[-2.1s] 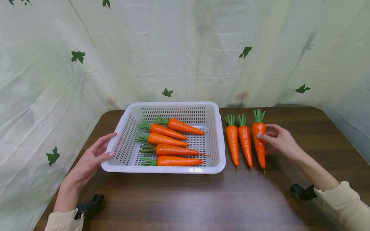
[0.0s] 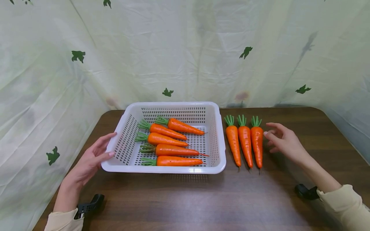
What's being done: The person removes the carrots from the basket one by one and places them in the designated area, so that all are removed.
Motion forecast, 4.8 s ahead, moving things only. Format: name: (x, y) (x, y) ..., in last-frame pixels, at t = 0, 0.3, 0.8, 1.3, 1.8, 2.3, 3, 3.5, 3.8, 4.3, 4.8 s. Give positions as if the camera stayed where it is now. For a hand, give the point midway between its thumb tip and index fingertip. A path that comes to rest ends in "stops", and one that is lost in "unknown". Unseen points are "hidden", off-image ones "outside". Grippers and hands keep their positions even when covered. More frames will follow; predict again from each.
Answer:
right hand: (259, 129) (253, 127) (241, 127) (228, 128) (212, 125) (193, 125) (180, 123) (174, 123) (173, 123) (173, 125) (173, 127)

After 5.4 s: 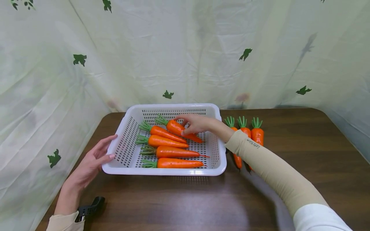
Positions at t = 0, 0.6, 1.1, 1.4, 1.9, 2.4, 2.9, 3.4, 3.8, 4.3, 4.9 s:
orange carrot with green top: (180, 130) (177, 128) (177, 123) (178, 125) (182, 125) (189, 124) (198, 123) (210, 121) (219, 121) (228, 123) (239, 127)
right hand: (172, 128) (170, 125) (170, 119) (170, 120) (174, 120) (182, 116) (192, 115) (205, 114) (215, 113) (225, 116) (235, 120)

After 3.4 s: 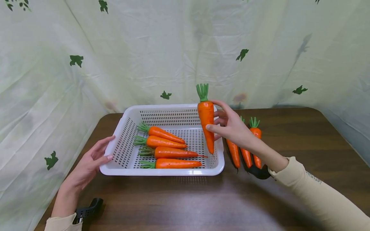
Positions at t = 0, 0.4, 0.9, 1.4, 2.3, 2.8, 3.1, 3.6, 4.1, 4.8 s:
orange carrot with green top: (208, 121) (217, 121) (226, 124) (239, 128) (263, 130) (271, 139) (275, 141) (276, 146) (274, 148) (271, 144)
right hand: (202, 114) (213, 113) (222, 116) (233, 120) (256, 123) (265, 130) (268, 133) (269, 138) (267, 141) (265, 139)

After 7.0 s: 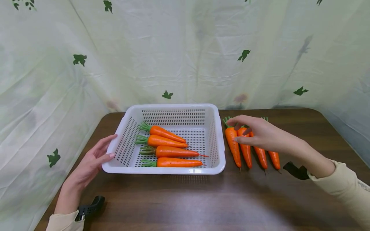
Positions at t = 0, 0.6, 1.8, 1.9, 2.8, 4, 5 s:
orange carrot with green top: (173, 162) (173, 162) (173, 162) (173, 162) (174, 163) (172, 159) (169, 142)
right hand: (226, 133) (200, 141) (168, 160) (168, 160) (166, 161) (165, 154) (163, 135)

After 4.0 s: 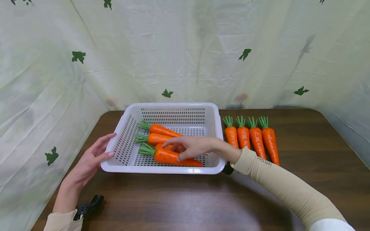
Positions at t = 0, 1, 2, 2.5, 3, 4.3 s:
orange carrot with green top: (172, 158) (169, 141) (173, 122) (183, 116) (196, 116) (227, 123)
right hand: (164, 153) (163, 134) (170, 116) (181, 110) (194, 110) (226, 118)

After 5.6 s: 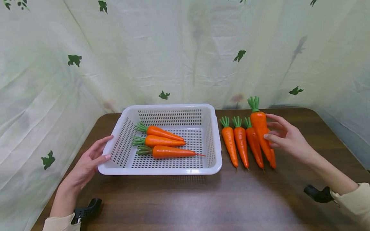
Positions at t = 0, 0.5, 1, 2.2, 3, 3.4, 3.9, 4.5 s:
orange carrot with green top: (261, 130) (275, 131) (284, 136) (277, 141) stops
right hand: (259, 125) (273, 126) (281, 130) (270, 136) (270, 129) (259, 128) (239, 131) (216, 137)

